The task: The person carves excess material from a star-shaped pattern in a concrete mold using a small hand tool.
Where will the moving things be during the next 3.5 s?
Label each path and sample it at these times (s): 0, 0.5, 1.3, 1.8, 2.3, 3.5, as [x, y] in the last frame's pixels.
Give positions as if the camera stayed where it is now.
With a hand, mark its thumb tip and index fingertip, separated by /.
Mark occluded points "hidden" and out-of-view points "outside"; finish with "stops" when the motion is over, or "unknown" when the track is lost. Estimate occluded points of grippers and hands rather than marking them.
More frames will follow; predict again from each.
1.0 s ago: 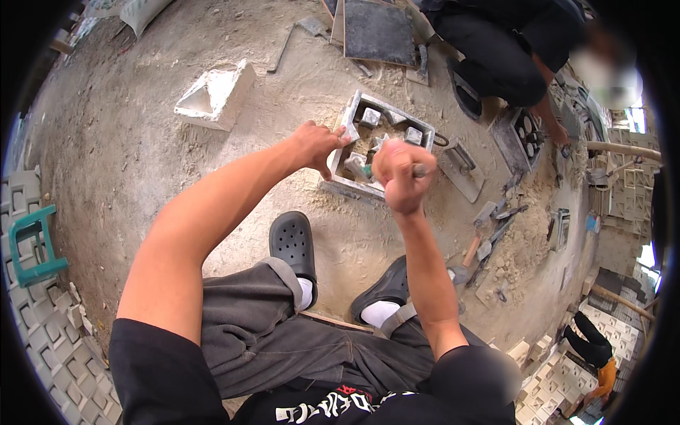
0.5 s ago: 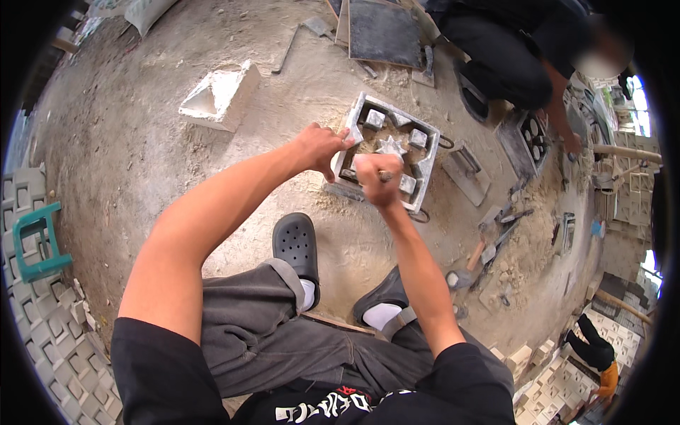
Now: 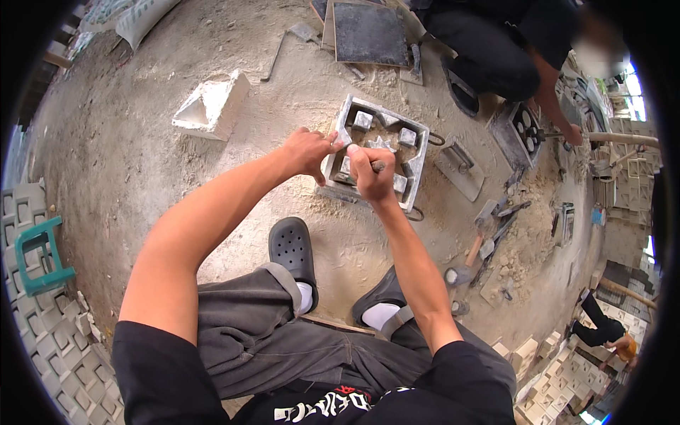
small hand tool with green collar: [367, 167] [376, 177] [363, 145] [358, 139] [368, 147] [385, 123]
left hand: [319, 186]/[340, 146] [320, 186]/[341, 144] [319, 185]/[339, 138] [320, 186]/[341, 138] [319, 187]/[341, 139] [410, 120]/[392, 134]
right hand: [353, 152]/[357, 172] [382, 150]/[379, 175] [363, 118]/[365, 143] [355, 110]/[362, 132] [372, 117]/[372, 143] [413, 145]/[425, 138]

